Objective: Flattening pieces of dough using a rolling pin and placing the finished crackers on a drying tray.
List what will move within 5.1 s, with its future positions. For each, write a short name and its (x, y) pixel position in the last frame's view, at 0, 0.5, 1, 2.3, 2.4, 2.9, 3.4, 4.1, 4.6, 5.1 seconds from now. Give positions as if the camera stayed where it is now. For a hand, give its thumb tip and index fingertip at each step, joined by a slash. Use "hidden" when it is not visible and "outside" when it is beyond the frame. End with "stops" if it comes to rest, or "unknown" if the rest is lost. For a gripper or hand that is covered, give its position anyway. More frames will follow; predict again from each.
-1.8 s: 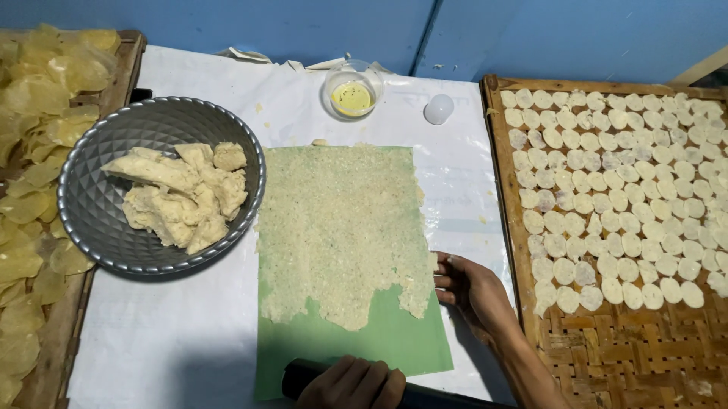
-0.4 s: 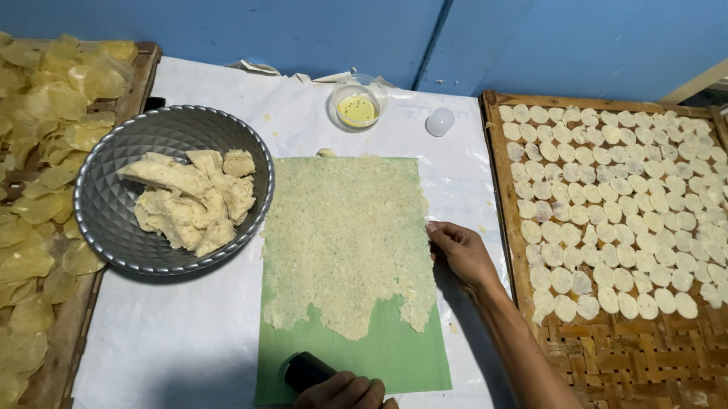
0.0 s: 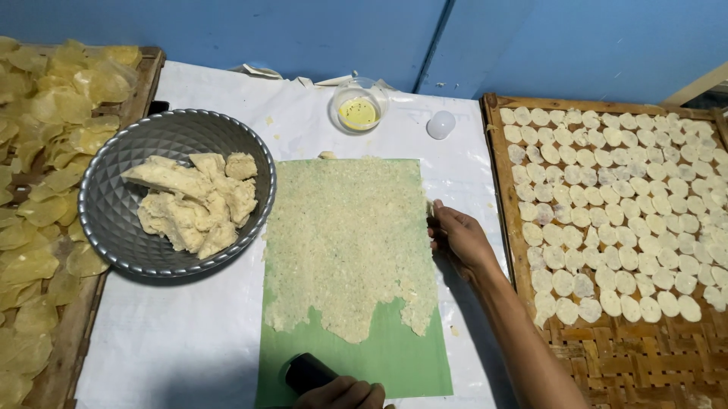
black rolling pin: (358, 401) (352, 400) (349, 400) (350, 401) (355, 400) (378, 390) (415, 359) (351, 266) (354, 274) (343, 257)
green plastic sheet with flattened dough: (349, 275) (351, 272) (349, 275) (348, 275) (347, 274) (339, 260) stops
small dough scrap: (432, 207) (432, 198) (433, 187) (437, 196) (429, 204) (434, 204) hidden hidden hidden hidden
left hand: (388, 397)/(376, 397) (354, 396)/(374, 393) (346, 400)/(366, 404) (388, 400)/(371, 405) (384, 397)/(382, 403) (389, 376)/(393, 381) (342, 343)/(352, 342) (365, 285)/(339, 257) (362, 293)/(354, 260) (354, 252)/(332, 209)
right hand: (435, 201)/(429, 216) (432, 195)/(428, 195) (440, 180)/(425, 197) (440, 190)/(423, 201) (432, 198)/(428, 214) (437, 212)/(436, 204) (388, 274)/(390, 268) (415, 297)/(393, 262) (421, 240)/(419, 228) (383, 203)/(386, 162)

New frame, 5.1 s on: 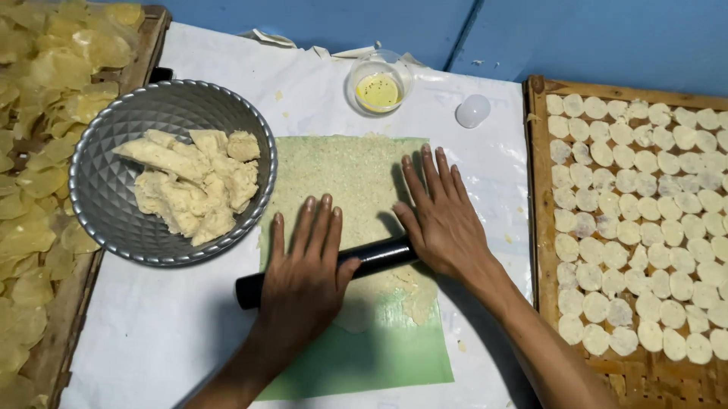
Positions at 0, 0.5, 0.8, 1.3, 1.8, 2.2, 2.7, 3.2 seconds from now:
black rolling pin: (347, 264) (351, 298) (348, 299) (355, 274) (366, 318) (362, 333) (358, 282) (366, 336)
left hand: (360, 259)/(339, 209) (355, 312)/(354, 279) (355, 309)/(360, 273) (367, 278)/(353, 228) (370, 363)/(364, 309) (342, 348)/(360, 331) (381, 240)/(359, 196) (379, 383)/(365, 314)
right hand: (397, 207)/(405, 158) (427, 281)/(424, 231) (436, 273)/(431, 224) (421, 243)/(425, 197) (436, 336)/(446, 283) (458, 355)/(452, 306) (414, 232)/(437, 184) (424, 367)/(434, 314)

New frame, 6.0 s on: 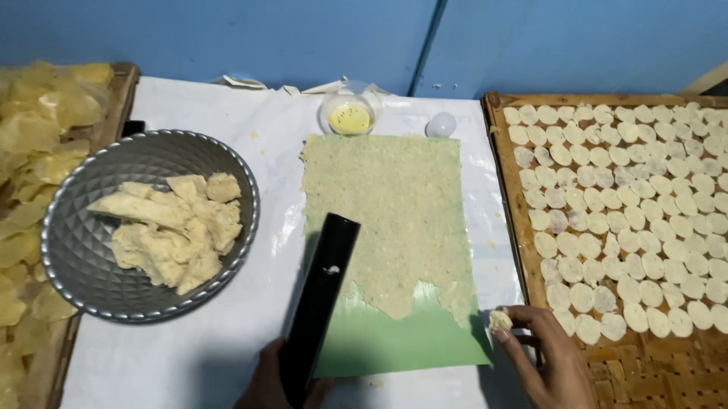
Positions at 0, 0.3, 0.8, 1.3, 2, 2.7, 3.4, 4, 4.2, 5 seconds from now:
black rolling pin: (313, 318) (297, 305) (371, 276) (403, 281) (386, 260) (391, 270) (397, 281) (410, 292) (406, 288) (402, 288)
small dough wad: (499, 322) (448, 289) (435, 291) (435, 291) (435, 291) (435, 291) (435, 291) hidden hidden hidden
left hand: (328, 384)/(283, 336) (324, 372)/(277, 328) (356, 328)/(337, 269) (397, 298)/(419, 257) (400, 250)/(392, 202) (402, 267)/(388, 219) (388, 298)/(387, 259) (396, 308)/(406, 270) (399, 300)/(405, 262) (387, 302)/(395, 263)
right hand: (500, 331)/(497, 310) (454, 298)/(453, 273) (490, 333)/(504, 299) (497, 283)/(511, 249) (433, 205)/(446, 164) (435, 234)/(449, 188) (448, 384)/(480, 289) (449, 318)/(495, 242) (440, 265)/(460, 209) (457, 271)/(460, 225)

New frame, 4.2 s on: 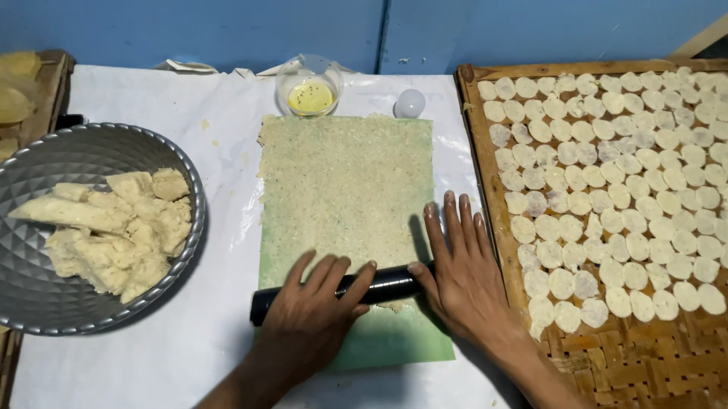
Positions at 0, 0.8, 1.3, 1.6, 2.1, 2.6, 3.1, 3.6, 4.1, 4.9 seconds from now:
black rolling pin: (373, 289) (367, 290) (368, 283) (363, 309) (372, 350) (374, 381) (372, 380) (361, 369) (354, 295) (371, 318)
left hand: (367, 302)/(371, 262) (354, 304)/(360, 264) (371, 283)/(350, 238) (373, 311)/(348, 253) (390, 406)/(371, 343) outside/(368, 368) (367, 397)/(378, 368) (335, 378)/(355, 343) (366, 281)/(334, 227) (396, 342)/(354, 273)
right hand: (410, 262)/(428, 203) (424, 270)/(428, 219) (392, 228)/(405, 183) (397, 278)/(406, 217) (419, 360)/(431, 304) (438, 404)/(435, 346) (429, 349)/(430, 293) (471, 364)/(472, 311) (395, 260)/(393, 212) (397, 297)/(393, 248)

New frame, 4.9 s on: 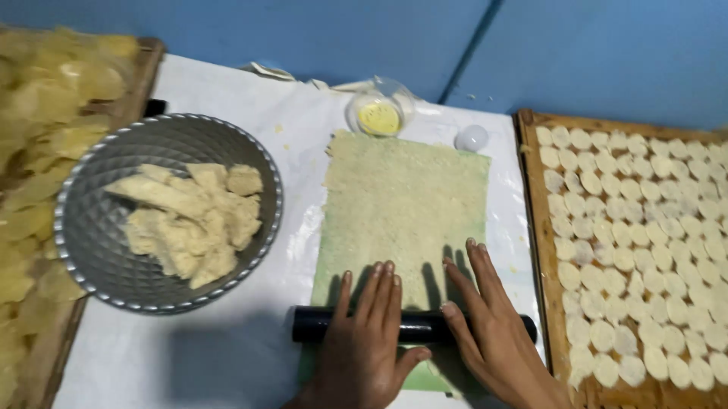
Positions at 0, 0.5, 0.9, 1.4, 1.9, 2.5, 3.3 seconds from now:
black rolling pin: (414, 326) (416, 320) (418, 315) (421, 308) stops
chunk of dough: (243, 180) (221, 174) (280, 189) (354, 207) (381, 243) (373, 245) (345, 235)
right hand: (443, 309)/(442, 261) (246, 187)/(238, 172) (245, 191)/(227, 167) (370, 197)/(362, 186) (391, 251)/(390, 231) (388, 248)/(392, 240) (447, 275)/(451, 261)

